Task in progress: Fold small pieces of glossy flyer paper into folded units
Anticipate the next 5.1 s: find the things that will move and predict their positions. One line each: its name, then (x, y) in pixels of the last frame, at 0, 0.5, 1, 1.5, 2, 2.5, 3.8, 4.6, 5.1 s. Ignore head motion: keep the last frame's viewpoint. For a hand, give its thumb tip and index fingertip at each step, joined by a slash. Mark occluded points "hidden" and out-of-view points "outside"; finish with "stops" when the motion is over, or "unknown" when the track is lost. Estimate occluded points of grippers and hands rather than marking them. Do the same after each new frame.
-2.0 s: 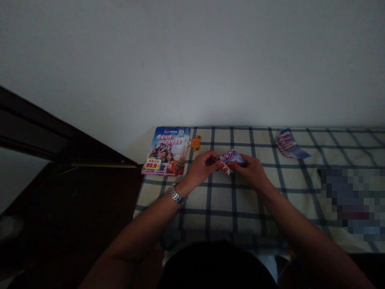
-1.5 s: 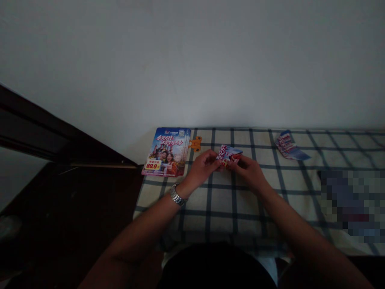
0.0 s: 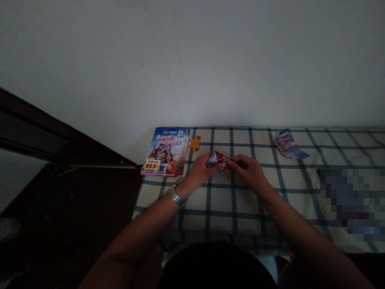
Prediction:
small folded piece of glossy flyer paper: (218, 161) (218, 161) (216, 161) (219, 160) (225, 156) (226, 157) (221, 163) stops
left hand: (225, 164)/(223, 162) (224, 165)/(221, 163) (224, 163)/(222, 162) (224, 162)/(221, 162) (217, 156)/(214, 155) (217, 158)/(216, 157) (215, 166)/(223, 163) (218, 173)/(223, 165) (218, 167)/(219, 164)
right hand: (228, 164)/(229, 165) (225, 165)/(226, 165) (227, 163)/(225, 166) (229, 161)/(227, 167) (235, 155)/(234, 158) (230, 160)/(231, 160) (228, 169)/(224, 163) (226, 172)/(223, 170) (229, 166)/(226, 166)

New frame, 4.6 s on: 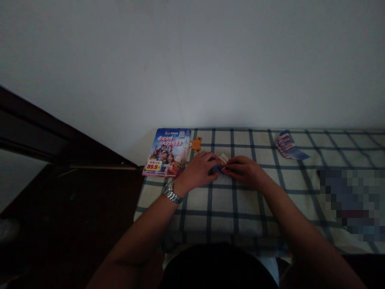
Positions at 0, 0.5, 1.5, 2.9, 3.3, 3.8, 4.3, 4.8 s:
left hand: (219, 174)/(224, 165) (219, 168)/(220, 165) (218, 163)/(216, 161) (216, 162)/(218, 159) (218, 163)/(219, 159) (221, 164)/(221, 158) (219, 162)/(222, 161) (220, 159)/(221, 156)
right hand: (227, 173)/(224, 170) (229, 166)/(227, 167) (227, 158)/(227, 162) (226, 158)/(223, 155) (227, 161)/(225, 156) (228, 161)/(227, 157) (224, 164)/(225, 160) (229, 160)/(229, 158)

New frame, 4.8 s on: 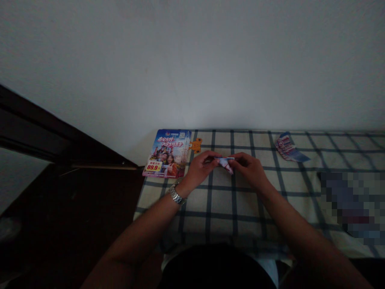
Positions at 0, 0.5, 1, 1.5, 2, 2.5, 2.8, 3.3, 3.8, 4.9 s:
left hand: (220, 161)/(220, 158) (220, 160)/(219, 158) (219, 159)/(218, 157) (217, 158)/(216, 158) (218, 158)/(216, 158) (219, 159)/(218, 156) (223, 164)/(223, 163) (222, 164)/(223, 163) (224, 166)/(220, 166) (223, 166)/(223, 165)
right hand: (229, 161)/(229, 160) (229, 160)/(229, 161) (231, 160)/(231, 161) (230, 160)/(231, 161) (230, 160)/(230, 161) (230, 161)/(230, 161) (229, 162)/(227, 161) (228, 163)/(228, 162) (227, 165)/(227, 161) (226, 168)/(226, 167)

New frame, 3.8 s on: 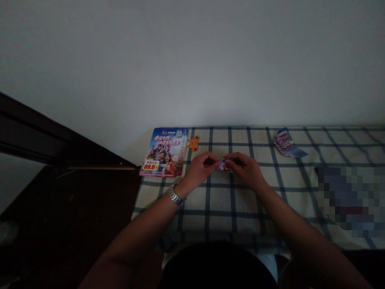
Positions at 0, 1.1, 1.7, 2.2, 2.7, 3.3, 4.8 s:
right hand: (225, 162)/(224, 159) (224, 165)/(224, 165) (228, 158)/(227, 158) (228, 158)/(228, 160) (227, 159)/(227, 161) (229, 157)/(226, 158) (230, 157)/(233, 162)

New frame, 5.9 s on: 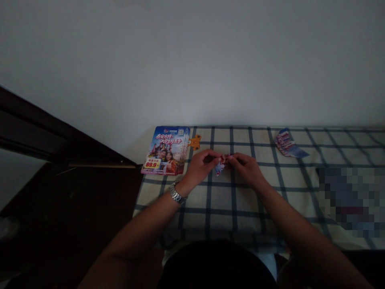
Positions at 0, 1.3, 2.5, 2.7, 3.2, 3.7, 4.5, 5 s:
right hand: (229, 158)/(227, 165) (224, 163)/(227, 172) (223, 167)/(226, 174) (227, 161)/(226, 166) (227, 161)/(226, 163) stops

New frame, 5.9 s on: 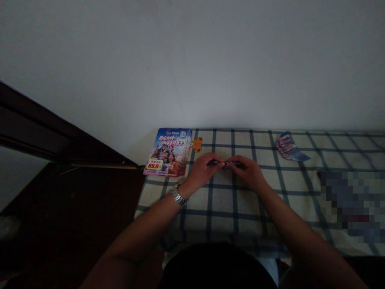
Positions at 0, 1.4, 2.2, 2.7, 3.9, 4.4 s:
left hand: (224, 164)/(223, 164) (223, 163)/(219, 160) (225, 163)/(222, 158) (223, 162)/(220, 157) (222, 164)/(227, 160) (222, 161)/(225, 155)
right hand: (227, 166)/(226, 164) (229, 162)/(230, 162) (226, 165)/(226, 162) (226, 166)/(225, 162) (231, 159)/(228, 157) (226, 166)/(228, 159)

